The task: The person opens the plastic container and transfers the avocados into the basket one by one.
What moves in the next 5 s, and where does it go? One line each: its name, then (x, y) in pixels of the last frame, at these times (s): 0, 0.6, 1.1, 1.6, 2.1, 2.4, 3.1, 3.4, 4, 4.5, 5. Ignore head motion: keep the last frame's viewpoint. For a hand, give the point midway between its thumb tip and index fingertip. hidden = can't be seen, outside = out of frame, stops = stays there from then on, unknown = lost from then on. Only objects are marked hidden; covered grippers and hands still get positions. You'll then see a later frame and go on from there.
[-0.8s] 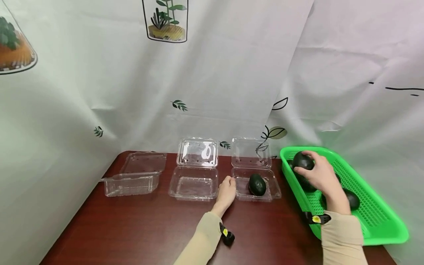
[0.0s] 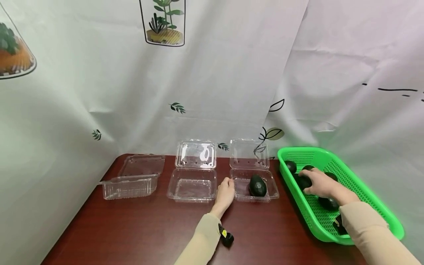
dark green avocado: (305, 182) (307, 193) (307, 194) (313, 198) stops
dark green avocado: (258, 186) (258, 186) (258, 186) (258, 186) (258, 186) (258, 186) (258, 186) (256, 185) (249, 184) stops
right hand: (301, 185) (300, 197) (304, 195) (304, 198) (300, 175) (288, 165) (262, 171) (254, 181) (244, 185) stops

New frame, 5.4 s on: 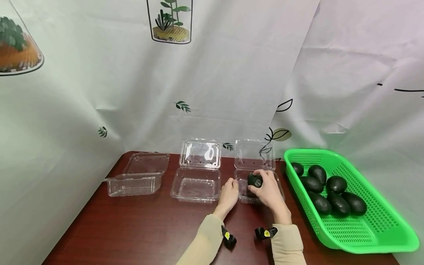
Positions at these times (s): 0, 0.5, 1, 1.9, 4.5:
dark green avocado: (255, 182) (262, 179) (272, 179) (326, 184) (345, 232)
right hand: (250, 182) (257, 179) (267, 179) (319, 182) (325, 207)

